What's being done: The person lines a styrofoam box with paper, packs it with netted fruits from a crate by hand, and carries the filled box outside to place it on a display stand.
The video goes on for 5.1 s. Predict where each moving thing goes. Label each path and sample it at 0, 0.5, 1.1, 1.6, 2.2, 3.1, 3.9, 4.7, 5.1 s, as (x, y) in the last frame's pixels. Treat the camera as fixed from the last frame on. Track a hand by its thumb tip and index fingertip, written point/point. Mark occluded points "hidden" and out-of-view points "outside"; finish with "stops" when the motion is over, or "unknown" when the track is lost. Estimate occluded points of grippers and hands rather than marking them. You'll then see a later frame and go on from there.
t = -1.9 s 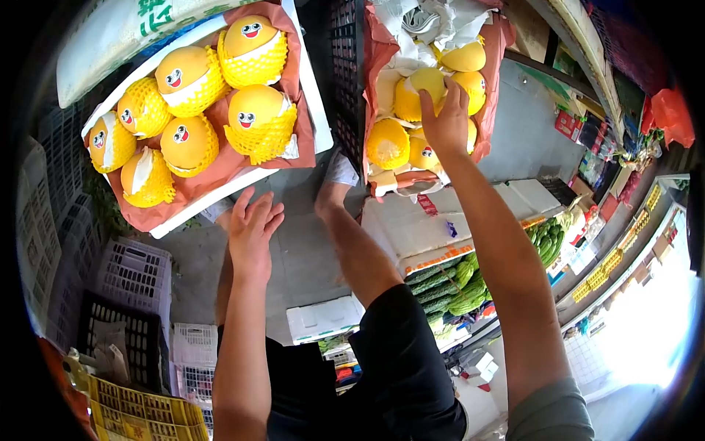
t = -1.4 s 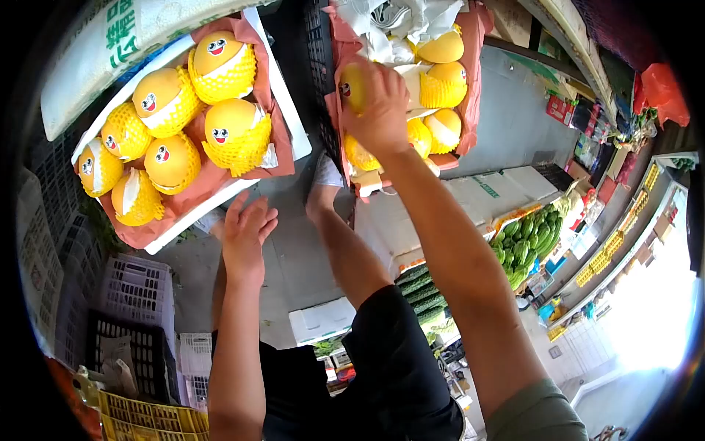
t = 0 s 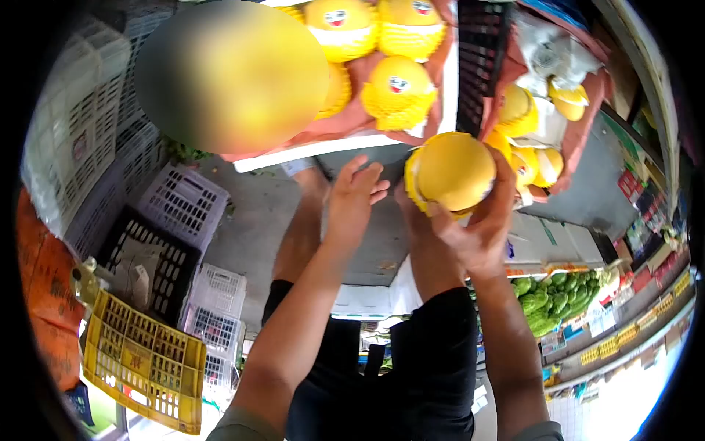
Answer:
yellow fruit in foam net: (449, 173) (275, 153) (272, 140) (296, 140) (292, 141) (285, 140) stops
yellow fruit in foam net: (522, 165) (522, 165) (522, 165) (522, 168) (529, 182) (353, 133) (347, 138) (464, 154) (463, 137)
yellow fruit in foam net: (399, 93) (399, 93) (399, 93) (399, 93) (399, 93) (399, 93) (399, 93) (399, 93) (385, 84)
left hand: (372, 169)/(365, 158) (278, 164)/(294, 143) (250, 169)/(294, 142) (275, 164)/(322, 147) (261, 173)/(314, 149) (246, 182)/(292, 163) (245, 173)/(289, 151) (417, 146)/(369, 115) (423, 97)/(364, 67)
right hand: (432, 205)/(485, 148) (288, 172)/(287, 116) (279, 164)/(286, 116) (513, 182)/(533, 164) (520, 192)/(548, 169) (423, 145)/(442, 128) (354, 147)/(372, 120) (459, 165)/(478, 141) (453, 151)/(483, 126)

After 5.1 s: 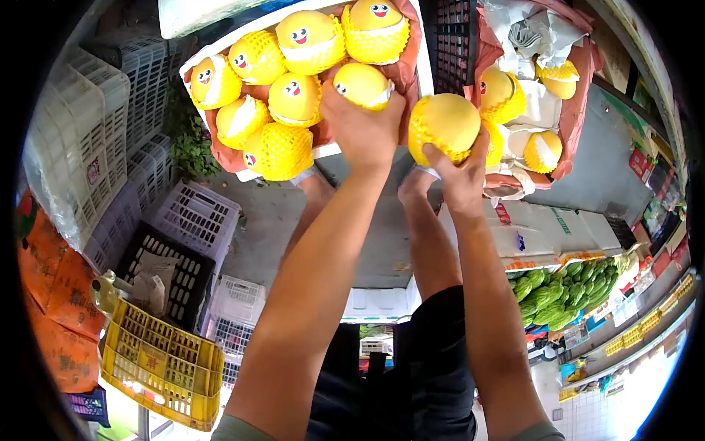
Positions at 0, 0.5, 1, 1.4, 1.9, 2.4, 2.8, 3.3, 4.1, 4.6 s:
white styrofoam box lined with red paper: (306, 88) (306, 88) (306, 88) (306, 88) (306, 88) (309, 88) (311, 100) (301, 317) outside outside
yellow fruit in foam net: (278, 151) (278, 151) (278, 151) (270, 154) (261, 156) (271, 155) (271, 171) (263, 408) outside hidden
yellow fruit in foam net: (444, 129) (400, 89) (396, 91) (391, 93) (391, 93) (402, 90) (404, 107) (409, 409) outside hidden
yellow fruit in foam net: (361, 88) (344, 97) (342, 101) (342, 101) (342, 101) (346, 101) (346, 114) (343, 378) outside hidden
left hand: (396, 95)/(335, 75) (373, 107)/(309, 100) (308, 206)/(288, 190) (273, 142)/(259, 148) (291, 165)/(223, 139) (193, 126)/(224, 117) (196, 125)/(230, 114) (183, 351)/(204, 324) outside unknown
right hand: (429, 144)/(463, 115) (382, 116)/(423, 64) (371, 134)/(418, 85) (298, 197)/(311, 162) (340, 188)/(356, 161) (438, 52)/(431, 53) (420, 51)/(411, 58) (449, 359)/(446, 321) unknown

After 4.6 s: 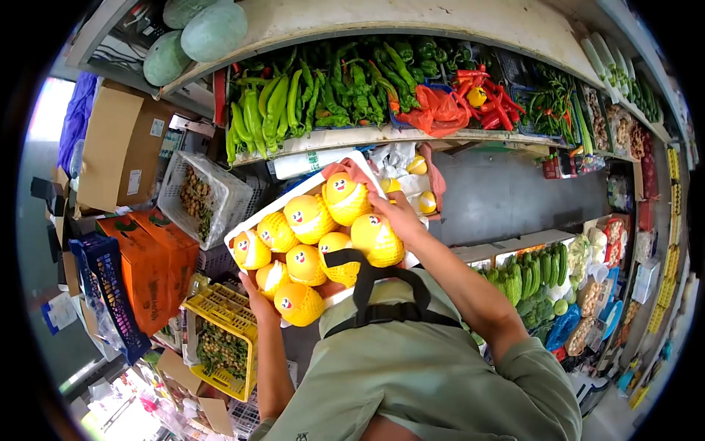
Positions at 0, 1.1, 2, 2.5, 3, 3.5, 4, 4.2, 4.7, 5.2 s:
white styrofoam box lined with red paper: (317, 238) (287, 253) (275, 320) (295, 393) outside outside outside outside outside (150, 418)
yellow fruit in foam net: (298, 303) (294, 325) (323, 326) (324, 390) outside outside outside outside outside (161, 435)
yellow fruit in foam net: (378, 238) (341, 233) (238, 281) (247, 379) outside outside outside outside outside (146, 418)
yellow fruit in foam net: (340, 257) (313, 265) (270, 300) (278, 383) outside outside outside outside outside (152, 421)
left hand: (241, 276)/(256, 261) (230, 318)/(239, 299) (320, 372)/(330, 351) (347, 419)/(358, 400) outside outside outside outside outside (152, 433)/(156, 430)
right hand: (373, 195)/(378, 198) (317, 195)/(331, 194) (208, 289)/(222, 293) (237, 396)/(247, 392) outside outside outside outside (174, 435)/(177, 432) (138, 409)/(141, 407)

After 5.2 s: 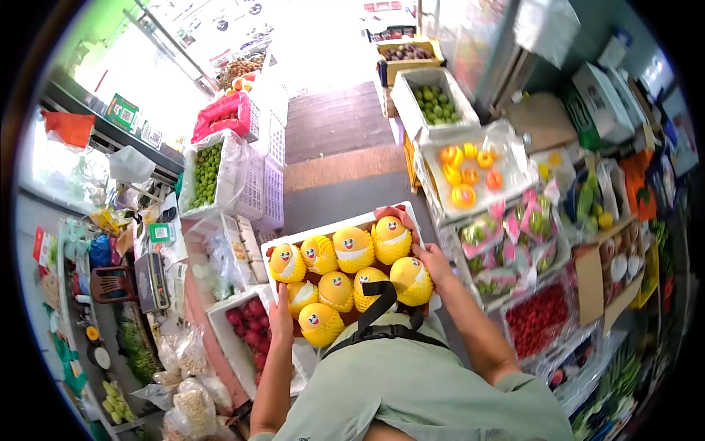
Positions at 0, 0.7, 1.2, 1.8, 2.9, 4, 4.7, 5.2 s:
white styrofoam box lined with red paper: (348, 272) (339, 116) (312, 66) (314, 39) (282, 31) (238, 56) stops
yellow fruit in foam net: (321, 324) (308, 145) (292, 85) (298, 55) (279, 40) (245, 59) (247, 60) (244, 53)
yellow fruit in foam net: (411, 281) (389, 127) (352, 64) (344, 38) (303, 24) (246, 47) stops
yellow fruit in foam net: (372, 290) (355, 128) (327, 70) (325, 44) (292, 31) (244, 53) stops
left hand: (280, 287)/(291, 292) (288, 111)/(291, 129) (271, 63)/(281, 74) (282, 37)/(284, 49) (262, 34)/(265, 42) (227, 57)/(233, 63) (230, 60)/(235, 66) (248, 37)/(245, 40)
right hand: (413, 245)/(416, 249) (391, 97)/(393, 105) (350, 47)/(354, 53) (344, 28)/(344, 32) (298, 19)/(299, 21) (239, 47)/(241, 49) (240, 48)/(241, 52) (260, 32)/(258, 32)

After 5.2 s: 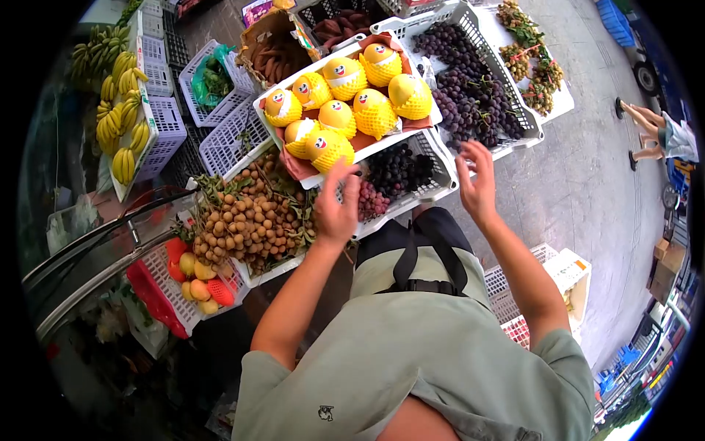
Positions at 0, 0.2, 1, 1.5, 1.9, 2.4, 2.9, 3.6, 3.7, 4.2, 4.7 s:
left hand: (355, 179)/(348, 161) (429, 235)/(429, 228) (419, 283)/(415, 267) (429, 318)/(421, 309) (522, 305)/(517, 284) (486, 227)/(474, 220) (554, 192)/(546, 186) (604, 184)/(600, 181) (609, 175)/(605, 173) (617, 203)/(619, 211) (595, 212)/(591, 211)
right hand: (458, 160)/(464, 145) (453, 240)/(460, 226) (476, 305)/(479, 300) (455, 332)/(437, 328) (504, 329)/(493, 322) (477, 299)/(468, 299) (534, 267)/(524, 267) (550, 273)/(541, 275) (554, 269)/(545, 270) (561, 234)/(554, 231) (511, 183)/(510, 181)

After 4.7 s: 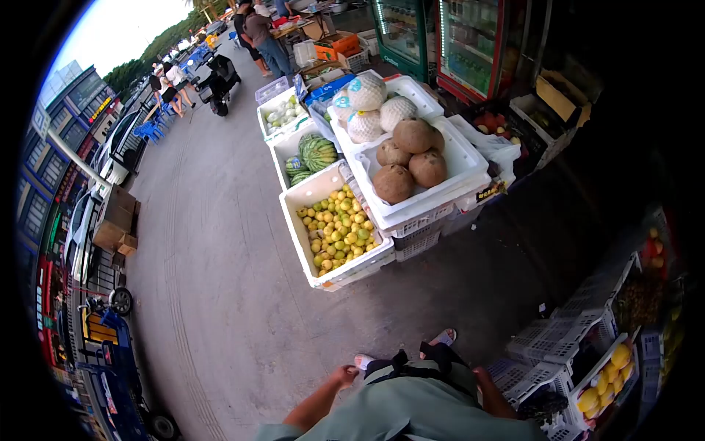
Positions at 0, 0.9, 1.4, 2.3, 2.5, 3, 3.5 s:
left hand: (358, 370)/(354, 366) (494, 238)/(486, 249) (524, 187)/(516, 189) (574, 176)/(567, 176) (578, 162)/(570, 162) (593, 141)/(588, 144) (609, 116)/(606, 119)
right hand: (470, 370)/(468, 371) (527, 360)/(521, 365) (548, 292)/(546, 294) (623, 231)/(621, 236) (607, 259)/(604, 264) (625, 197)/(622, 199) (664, 131)/(663, 134)

